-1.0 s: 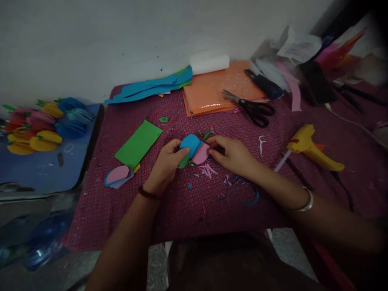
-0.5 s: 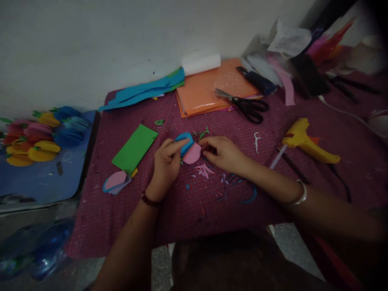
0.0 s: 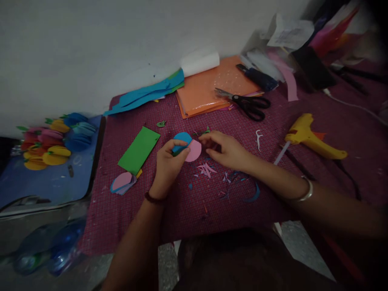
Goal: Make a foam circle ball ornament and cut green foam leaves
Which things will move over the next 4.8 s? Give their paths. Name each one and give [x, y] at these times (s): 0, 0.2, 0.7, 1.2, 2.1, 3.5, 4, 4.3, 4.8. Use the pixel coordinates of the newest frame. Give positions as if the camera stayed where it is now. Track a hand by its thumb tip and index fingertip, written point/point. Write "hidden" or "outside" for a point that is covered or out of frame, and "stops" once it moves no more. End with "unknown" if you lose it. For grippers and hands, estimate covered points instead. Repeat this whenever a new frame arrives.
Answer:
pink and blue foam ornament with green leaf: [187, 147] [192, 152] [199, 165] [205, 159] [207, 160] [211, 150] [212, 150] [215, 146] [214, 156]
left hand: [190, 150]/[187, 147] [192, 151]/[188, 150] [199, 158]/[196, 157] [197, 154]/[200, 163] [196, 176]/[203, 176] [186, 156]/[184, 161] [215, 174]/[204, 155] [211, 173]/[206, 153] [215, 180]/[205, 164]
right hand: [209, 151]/[198, 144] [209, 155]/[201, 143] [208, 165]/[204, 162] [211, 148]/[214, 152] [225, 156]/[220, 161] [222, 150]/[226, 150] [219, 148]/[227, 149] [219, 143]/[224, 142] [216, 153]/[213, 146]

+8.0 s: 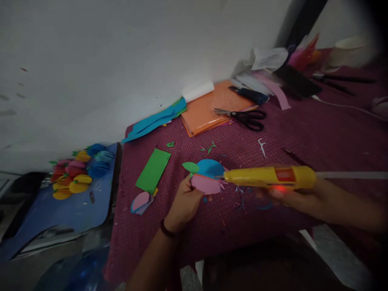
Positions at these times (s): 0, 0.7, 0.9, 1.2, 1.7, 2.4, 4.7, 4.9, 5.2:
pink and blue foam ornament with green leaf: [207, 176] [212, 184] [213, 185] [206, 180] [204, 178] [210, 185] [204, 179] [205, 177] [207, 175]
yellow hot glue gun: [276, 178] [268, 179] [268, 179] [275, 181] [276, 182] [277, 183] [304, 130] stops
left hand: [213, 188]/[209, 185] [213, 194]/[214, 180] [215, 195]/[214, 181] [209, 190]/[206, 180] [208, 188]/[203, 174] [210, 199]/[206, 182] [212, 183]/[209, 181] unknown
right hand: [265, 194]/[258, 192] [256, 194]/[245, 179] [255, 193]/[245, 178] [260, 192]/[252, 174] unknown

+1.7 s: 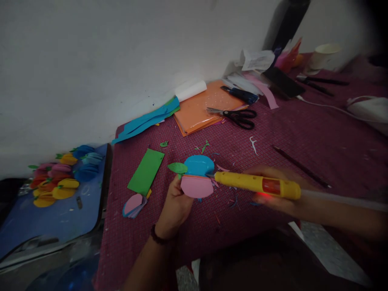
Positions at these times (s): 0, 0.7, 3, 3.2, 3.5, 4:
pink and blue foam ornament with green leaf: [198, 176] [204, 183] [198, 178] [199, 176] [201, 173] [204, 173]
yellow hot glue gun: [267, 177] [268, 178] [290, 128] stops
left hand: [202, 186]/[197, 173] [204, 197]/[201, 180] [207, 181]/[203, 180] unknown

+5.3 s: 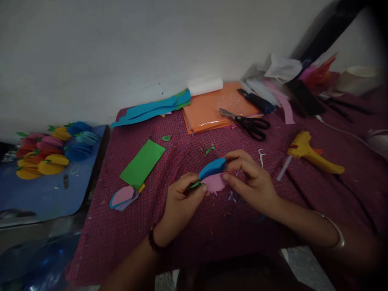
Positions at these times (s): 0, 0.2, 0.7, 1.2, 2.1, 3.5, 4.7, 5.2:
pink and blue foam ornament with green leaf: [213, 175] [213, 174] [214, 175] [219, 175] [225, 168] [227, 170] [208, 162] [206, 161]
left hand: [207, 186]/[209, 185] [208, 182]/[205, 179] [210, 183]/[202, 177] [213, 182]/[207, 175] [213, 171]/[217, 171] [225, 186]/[222, 171] [199, 167]/[197, 166] [203, 165]/[201, 162]
right hand: [224, 174]/[225, 175] [223, 172]/[226, 174] [224, 169]/[226, 171] [227, 166]/[231, 168] [230, 159]/[234, 162] [235, 160]/[233, 160] [225, 174]/[216, 165] [231, 169]/[231, 174]

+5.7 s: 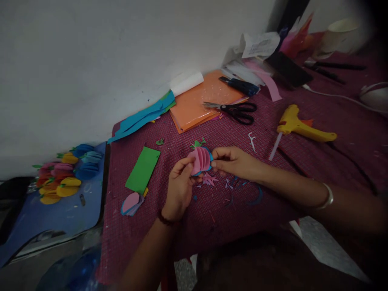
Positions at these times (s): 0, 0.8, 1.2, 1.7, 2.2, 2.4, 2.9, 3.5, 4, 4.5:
pink and blue foam ornament with green leaf: [201, 160] [204, 166] [204, 167] [202, 164] [199, 162] [197, 159] [196, 159] [201, 156] [213, 209] [262, 268]
left hand: [195, 163]/[194, 158] [199, 169]/[201, 172] [203, 174]/[204, 180] [194, 165]/[193, 170] [189, 163]/[186, 167] [187, 162]/[185, 167] [178, 158]/[178, 165] [191, 161]/[190, 161] [205, 189]/[208, 179] [235, 235]/[230, 225]
right hand: [208, 166]/[217, 167] [207, 171]/[211, 173] [205, 172]/[211, 173] [207, 169]/[216, 171] [206, 166]/[215, 167] [206, 166]/[212, 164] [209, 172]/[214, 170] [215, 162]/[210, 164] [243, 216]/[229, 211] outside/[245, 227]

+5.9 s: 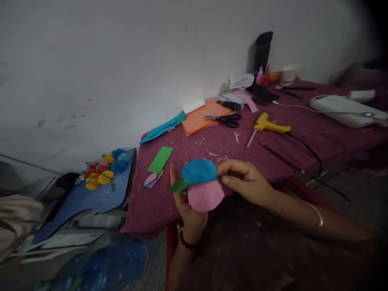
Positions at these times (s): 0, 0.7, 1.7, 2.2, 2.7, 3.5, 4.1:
pink and blue foam ornament with green leaf: [202, 184] [215, 183] [220, 184] [212, 178] [219, 181] [220, 178] [216, 174]
left hand: [199, 187]/[171, 171] [213, 187]/[204, 185] [215, 191]/[218, 195] [213, 184]/[213, 192] unknown
right hand: [221, 179]/[216, 180] [222, 179]/[227, 179] [223, 186]/[224, 184] [219, 180]/[226, 183] [223, 180]/[221, 180] [215, 178]/[211, 175] [220, 170]/[217, 171]

